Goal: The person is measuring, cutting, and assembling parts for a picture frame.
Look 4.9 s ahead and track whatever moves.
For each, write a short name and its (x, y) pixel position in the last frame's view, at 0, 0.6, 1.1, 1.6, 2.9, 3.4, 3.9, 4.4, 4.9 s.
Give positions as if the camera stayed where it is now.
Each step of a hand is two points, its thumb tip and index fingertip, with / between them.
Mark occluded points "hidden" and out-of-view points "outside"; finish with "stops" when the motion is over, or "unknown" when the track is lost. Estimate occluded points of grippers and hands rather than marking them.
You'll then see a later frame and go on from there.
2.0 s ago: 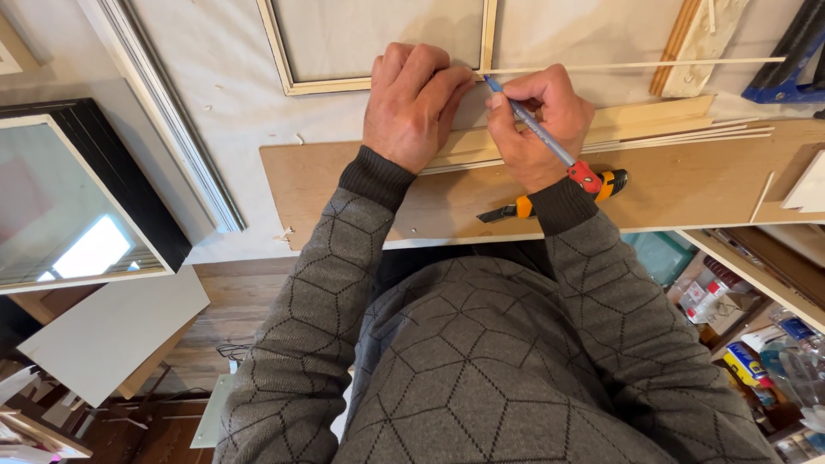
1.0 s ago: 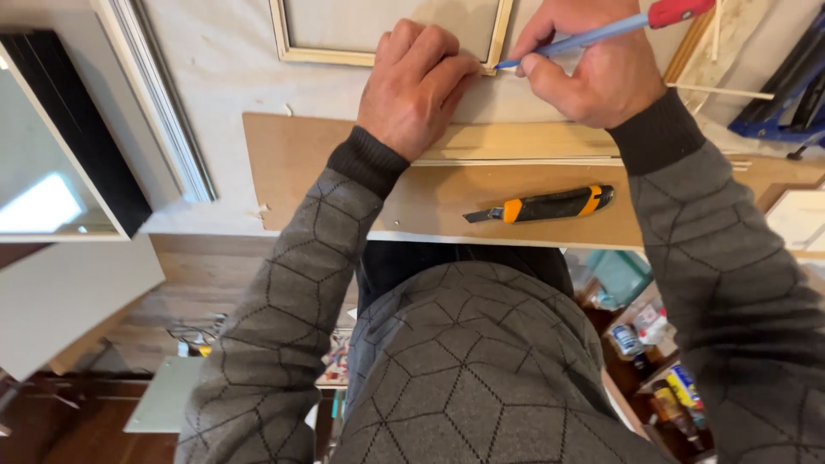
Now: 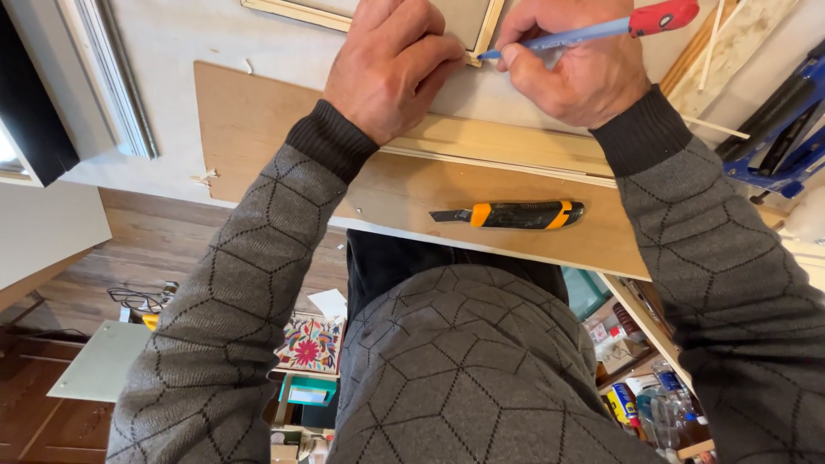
blue pen with red cap: (590, 32) (585, 34) (584, 31) (586, 29) (607, 2) (607, 2) hidden hidden hidden
black and orange utility knife: (513, 214) (513, 214) (513, 214) (513, 214) (513, 214) (513, 214) (492, 243) (453, 273) (429, 258)
long thin white strip: (686, 120) (685, 120) (681, 119) (682, 118) (546, 76) (550, 125) (410, 219) (428, 254) (431, 253)
left hand: (446, 65)/(446, 57) (442, 67)/(445, 56) (442, 65)/(442, 56) (442, 63)/(442, 53) (440, 60)/(438, 56) (407, 102)/(415, 97) (324, 225)/(325, 222) (361, 244)/(371, 239) (353, 247)/(371, 237)
right hand: (518, 48)/(513, 57) (514, 46)/(510, 53) (512, 46)/(508, 53) (511, 49)/(508, 58) (565, 60)/(590, 68) (543, 150)/(570, 120) (488, 268)/(485, 248) (439, 297)/(458, 280) (414, 282)/(437, 263)

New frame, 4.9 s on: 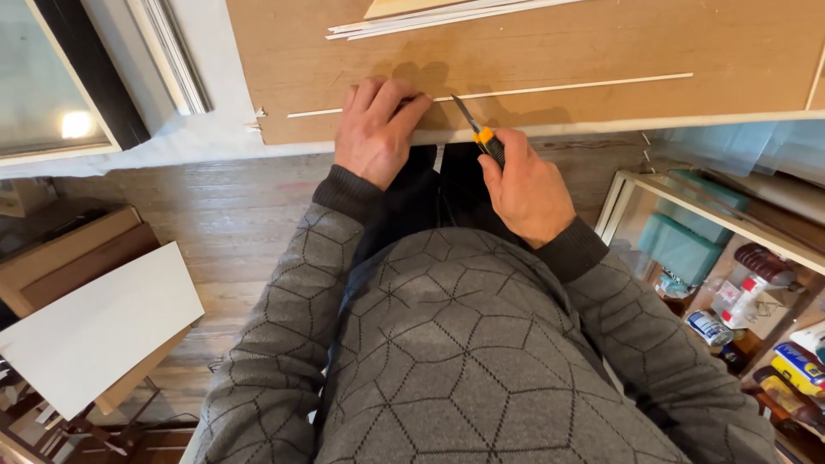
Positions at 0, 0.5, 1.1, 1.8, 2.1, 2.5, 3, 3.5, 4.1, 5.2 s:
black and orange utility knife: (492, 147) (488, 152) (475, 152) (471, 148) (471, 148) (469, 148) stops
long thin white strip: (492, 94) (469, 117) stops
right hand: (483, 163)/(503, 131) (481, 167)/(494, 140) (468, 165)/(484, 143) (464, 164)/(482, 147) (463, 164)/(482, 146) (461, 165)/(483, 155) stops

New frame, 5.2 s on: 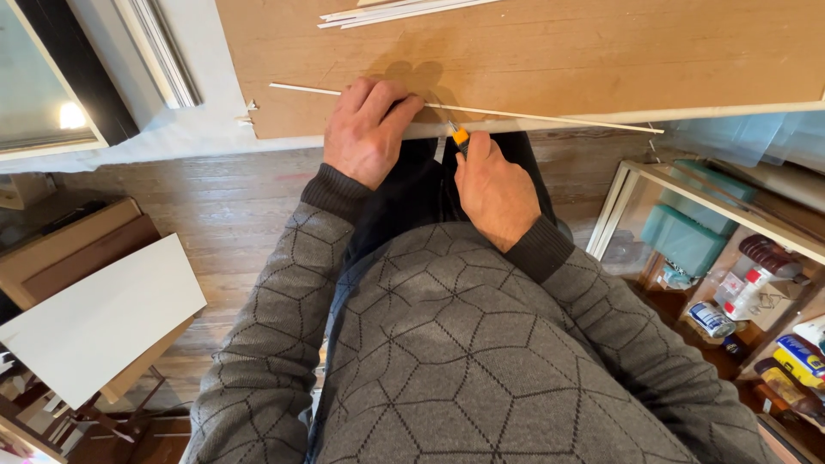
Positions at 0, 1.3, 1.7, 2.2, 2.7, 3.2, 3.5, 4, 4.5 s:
black and orange utility knife: (463, 144) (461, 144) (461, 143) (460, 144) (471, 148) (605, 119) (608, 129) outside outside
long thin white strip: (468, 110) (466, 109) (467, 109) (467, 107) (550, 110) (541, 110) (545, 119) outside outside
short thin white strip: hidden hidden hidden hidden (283, 82) (287, 83) (289, 86) (363, 94) (368, 93)
left hand: (400, 119)/(416, 98) (428, 93)/(438, 105) (429, 95)/(438, 105) (424, 90)/(437, 99) (424, 86)/(438, 95) (430, 88)/(444, 99) (436, 98)/(450, 94) (337, 101)/(345, 90) (347, 101)/(347, 93)
right hand: (455, 161)/(479, 152) (454, 162)/(475, 149) (453, 161)/(474, 151) (455, 163)/(475, 153) (463, 167)/(484, 160) (586, 128)/(608, 108) (595, 131)/(607, 118) outside outside

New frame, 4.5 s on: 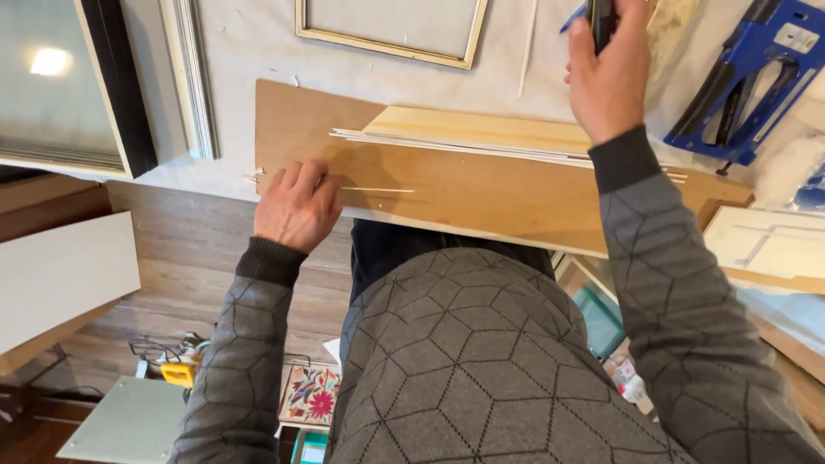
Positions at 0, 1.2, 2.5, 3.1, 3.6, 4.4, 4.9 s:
black and orange utility knife: (601, 21) (586, 49) (586, 49) (586, 49) (586, 49) (580, 38) (577, 31)
short thin white strip: (351, 189) (390, 40) (361, 22) (339, 9) (356, 18) (356, 20) (351, 14)
left hand: (332, 191)/(334, 187) (230, 21)/outside (267, 12)/(269, 5) (432, 47)/(434, 27) (449, 41)/(446, 31) (451, 47)/(443, 36) (446, 42)/(437, 32)
right hand: (573, 17)/(592, 9) (472, 47)/(476, 45) (466, 23)/(470, 19) (464, 49)/(470, 26) (465, 41)/(478, 22) (490, 5)/(499, 5) (569, 47)/(590, 30)

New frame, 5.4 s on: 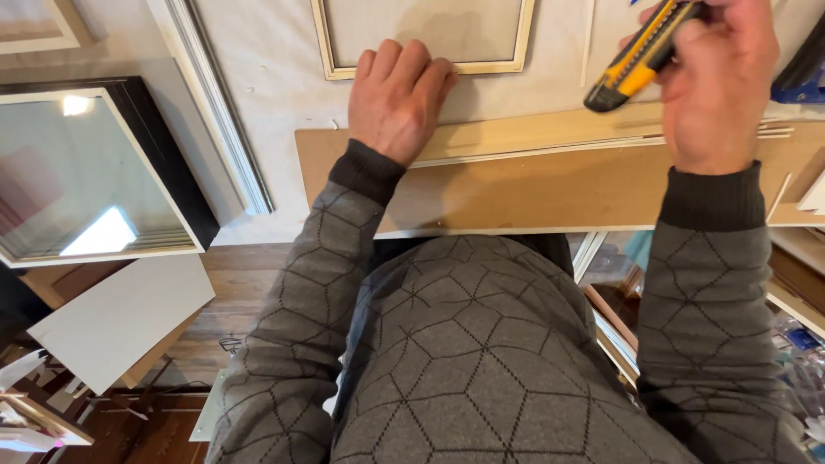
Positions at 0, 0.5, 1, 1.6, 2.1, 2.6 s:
black and orange utility knife: (647, 52) (743, 77) (597, 109) (568, 116) (587, 106) (584, 107)
short thin white strip: (462, 64) (378, 73) stops
left hand: (457, 76)/(442, 73) (479, 78)/(481, 63) (476, 82)/(480, 68) (471, 88)/(479, 66) stops
right hand: (689, 44)/(685, 11) (703, 69)/(728, 38) (550, 98)/(577, 67) (528, 102)/(551, 74) (543, 95)/(564, 64) (537, 97)/(555, 74)

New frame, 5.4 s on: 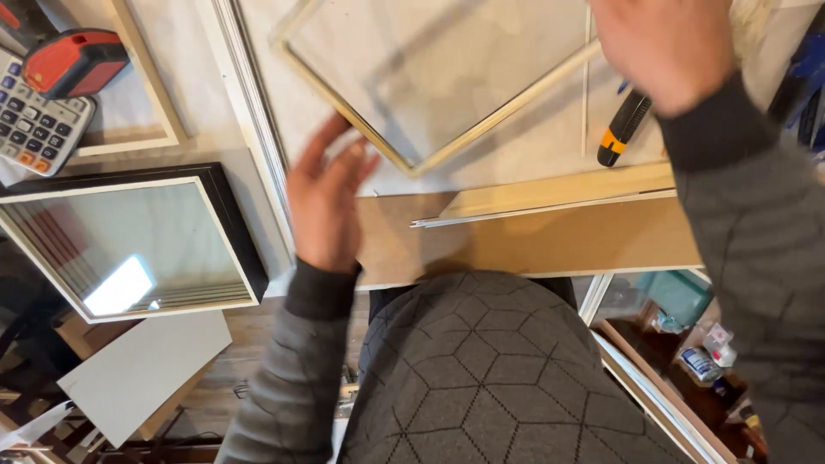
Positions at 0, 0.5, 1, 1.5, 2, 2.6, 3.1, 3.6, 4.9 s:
long thin white strip: (586, 84) (586, 84) (586, 84) (550, 116) (413, 211) (436, 180) (450, 161) (428, 135) (386, 136)
light wooden picture frame: (436, 45) (422, 35) (407, 58) stops
left hand: (355, 150)/(341, 111) (407, 165)/(411, 133) (390, 167)/(390, 146) (367, 184)/(374, 164) (373, 193)/(385, 185) (297, 171)/(309, 158) (297, 173)/(311, 166) (313, 164)/(283, 132) (309, 155)/(287, 132)

